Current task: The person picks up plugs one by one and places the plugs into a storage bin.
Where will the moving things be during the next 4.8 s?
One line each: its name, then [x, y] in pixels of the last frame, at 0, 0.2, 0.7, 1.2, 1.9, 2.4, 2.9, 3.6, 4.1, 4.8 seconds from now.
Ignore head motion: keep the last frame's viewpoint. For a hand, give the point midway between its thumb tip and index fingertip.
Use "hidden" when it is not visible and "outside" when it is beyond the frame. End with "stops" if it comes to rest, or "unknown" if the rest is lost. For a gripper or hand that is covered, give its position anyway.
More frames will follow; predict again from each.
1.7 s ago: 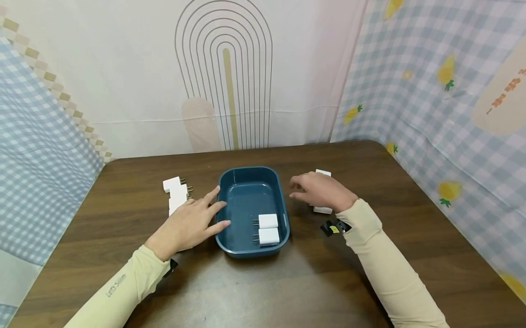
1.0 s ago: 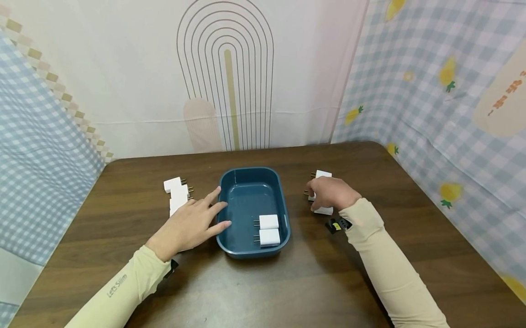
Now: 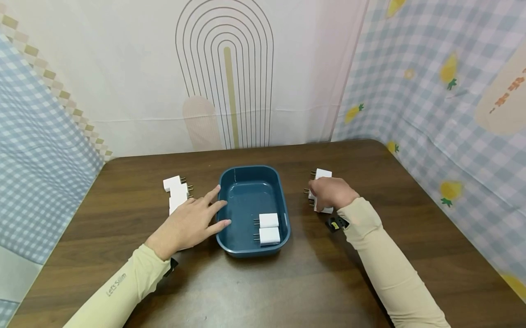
white plug adapter: [325, 209] [324, 209] [325, 211] [323, 213] [320, 213] [320, 214] [318, 214] [307, 200] [303, 196] [299, 192]
right hand: [320, 203] [320, 204] [319, 206] [317, 208] [313, 209] [311, 210] [311, 210] [305, 202] [300, 196] [294, 193]

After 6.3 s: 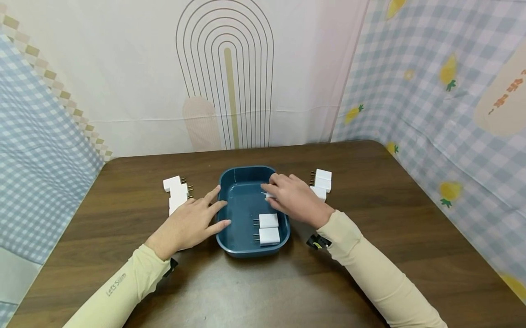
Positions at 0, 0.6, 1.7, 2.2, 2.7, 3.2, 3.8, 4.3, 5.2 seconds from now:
white plug adapter: [270, 198] [265, 203] [266, 205] stops
right hand: [266, 193] [260, 200] [263, 203] [263, 204] [263, 205] stops

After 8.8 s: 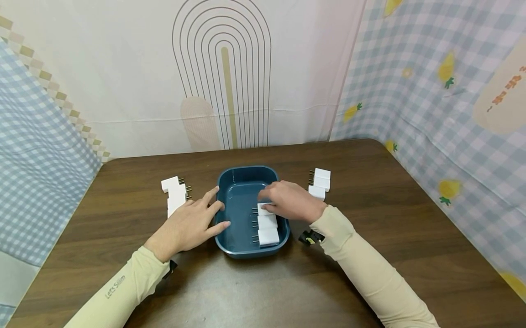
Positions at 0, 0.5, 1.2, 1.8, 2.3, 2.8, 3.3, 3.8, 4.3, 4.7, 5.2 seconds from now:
white plug adapter: [316, 192] [316, 192] [316, 192] [312, 195] [311, 195] [311, 196] [309, 196] [308, 195] [302, 189] [298, 185] [291, 179]
right hand: [263, 204] [282, 182] [309, 188] [313, 190] [312, 191] [312, 191] [312, 194] [311, 193] [302, 188] [296, 184] [288, 177]

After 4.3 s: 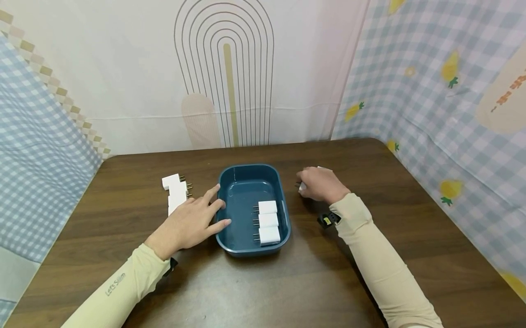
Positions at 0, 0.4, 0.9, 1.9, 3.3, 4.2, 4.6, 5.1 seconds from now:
white plug adapter: [304, 188] [300, 184] [293, 178] [286, 177] [269, 191] stops
right hand: [304, 187] [298, 182] [290, 176] [280, 175] [263, 192] [264, 195] stops

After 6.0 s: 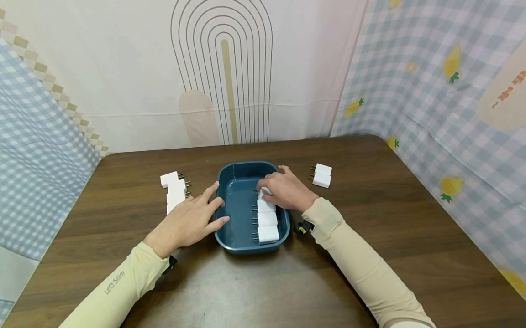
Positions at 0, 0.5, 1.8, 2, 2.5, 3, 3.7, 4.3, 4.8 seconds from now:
right hand: [262, 194] [261, 196] [271, 179] [279, 173] [299, 173] [311, 177] [315, 179] stops

